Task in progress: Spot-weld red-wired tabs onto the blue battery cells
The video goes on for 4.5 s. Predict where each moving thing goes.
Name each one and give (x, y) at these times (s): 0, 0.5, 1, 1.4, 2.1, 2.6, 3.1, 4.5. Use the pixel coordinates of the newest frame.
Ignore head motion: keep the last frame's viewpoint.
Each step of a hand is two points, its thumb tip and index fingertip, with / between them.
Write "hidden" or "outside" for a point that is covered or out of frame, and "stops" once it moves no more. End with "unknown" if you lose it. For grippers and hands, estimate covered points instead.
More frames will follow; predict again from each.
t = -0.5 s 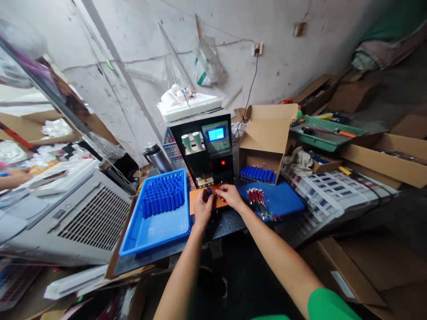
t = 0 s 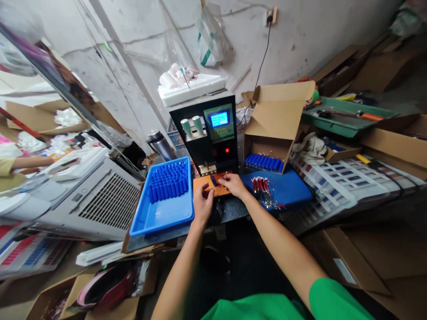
red-wired tab lead: (220, 180) (219, 179) (216, 190) (218, 184) (222, 180) (220, 179) (217, 177) (215, 176)
left hand: (214, 190)/(210, 185) (218, 197)/(218, 198) (218, 191)/(218, 195) (215, 191)/(216, 183) (214, 185)/(213, 180) (218, 181)/(216, 183) (216, 182)/(216, 182) (215, 183)/(215, 180)
right hand: (216, 180)/(221, 184) (217, 178)/(221, 184) (216, 191)/(218, 192) (217, 180)/(220, 183) (220, 173)/(225, 178) (219, 174)/(223, 178) (216, 174)/(219, 177) (212, 173)/(214, 178)

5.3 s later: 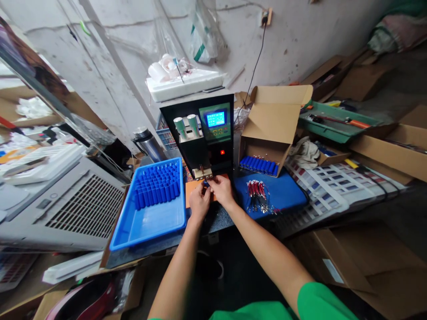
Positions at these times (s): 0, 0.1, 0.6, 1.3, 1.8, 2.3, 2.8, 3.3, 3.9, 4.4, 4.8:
blue battery cell: (206, 185) (205, 185) (205, 186) (220, 180) (276, 165) stops
right hand: (206, 177)/(208, 182) (206, 177)/(208, 182) (207, 182)/(209, 183) (222, 178)/(220, 181) (273, 170)/(275, 162) (274, 168)/(275, 161) (276, 171)/(274, 167) (270, 170)/(276, 164) (274, 169)/(274, 162) (274, 170)/(274, 161) (267, 181)/(265, 182)

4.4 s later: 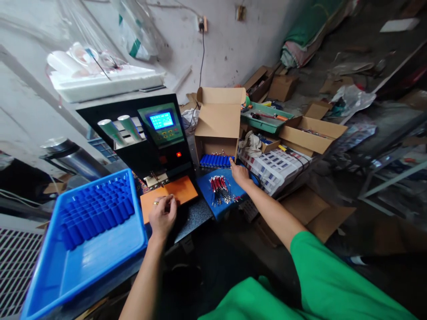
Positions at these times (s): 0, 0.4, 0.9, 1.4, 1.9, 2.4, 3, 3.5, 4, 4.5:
red-wired tab lead: hidden hidden hidden (206, 179) (177, 206) (181, 206) (181, 205) (180, 205) (175, 211) (171, 210)
left hand: (174, 199)/(173, 197) (173, 199)/(172, 197) (171, 211)/(174, 209) (171, 205)/(172, 201) (173, 211)/(179, 205) (183, 211)/(186, 209) (182, 210)/(182, 208) (183, 212)/(181, 208) (178, 212)/(170, 212) (151, 223)/(151, 221)
right hand: (231, 167)/(230, 159) (227, 178)/(226, 180) unknown

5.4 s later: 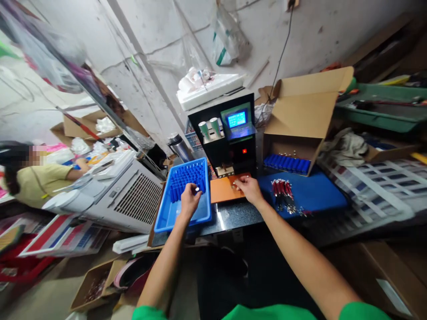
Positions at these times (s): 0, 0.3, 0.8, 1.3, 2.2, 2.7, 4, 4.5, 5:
blue battery cell: (195, 189) (216, 183) (227, 179) (228, 181) (227, 181) (227, 181) (232, 180) (232, 180) (235, 186)
red-wired tab lead: (235, 184) (240, 180) (238, 178) (233, 176) (232, 176) (232, 176) (238, 181) (233, 187) (241, 183)
left hand: (201, 191)/(198, 188) (223, 183)/(219, 178) (234, 179)/(233, 178) (233, 181)/(232, 177) (233, 181)/(233, 177) (232, 181)/(232, 176) (233, 195)/(233, 196) (232, 188)/(232, 190) (237, 190)/(238, 178)
right hand: (234, 179)/(237, 182) (239, 175)/(239, 178) (239, 173)/(239, 176) (233, 172)/(233, 175) (230, 173)/(230, 176) (231, 173)/(230, 176) (235, 176)/(240, 182) (231, 187)/(233, 187) (241, 176)/(244, 180)

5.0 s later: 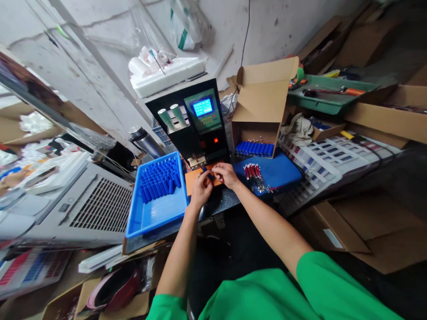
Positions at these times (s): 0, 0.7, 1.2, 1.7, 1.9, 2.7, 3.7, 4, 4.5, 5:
blue battery cell: (208, 179) (199, 176) (201, 174) (202, 175) (202, 174) (202, 175) (203, 174) (210, 174) (241, 157) (267, 143)
red-wired tab lead: (213, 175) (211, 170) (209, 170) (206, 170) (206, 170) (205, 169) (207, 170) hidden hidden hidden
left hand: (211, 182)/(211, 171) (205, 175)/(204, 176) (208, 174)/(207, 173) (207, 175)/(206, 172) (206, 175)/(206, 172) (206, 175)/(205, 172) (207, 175)/(206, 172) (208, 177)/(206, 174) (216, 186)/(217, 180) (218, 207)/(223, 201)
right hand: (213, 168)/(216, 172) (211, 164)/(216, 169) (210, 165)/(214, 169) (205, 166)/(209, 170) (203, 166)/(207, 171) (203, 167)/(206, 171) (207, 170)/(207, 172) (206, 175)/(207, 178) unknown

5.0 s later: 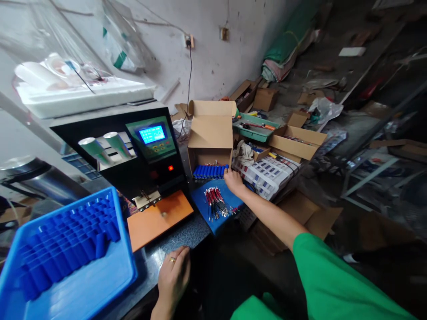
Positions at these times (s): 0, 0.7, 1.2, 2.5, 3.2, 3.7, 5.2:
red-wired tab lead: hidden hidden hidden (210, 193) (219, 182) (200, 211) (198, 234)
left hand: (185, 258)/(191, 247) (186, 255)/(191, 248) (188, 254)/(192, 248) (189, 255)/(192, 249) (186, 247)/(186, 244) (197, 223)/(196, 220) unknown
right hand: (228, 173)/(226, 169) (229, 175)/(226, 166) (231, 173)/(228, 165) (212, 192)/(211, 193) (217, 178)/(220, 179) (203, 197)/(206, 198) (193, 233)/(195, 234)

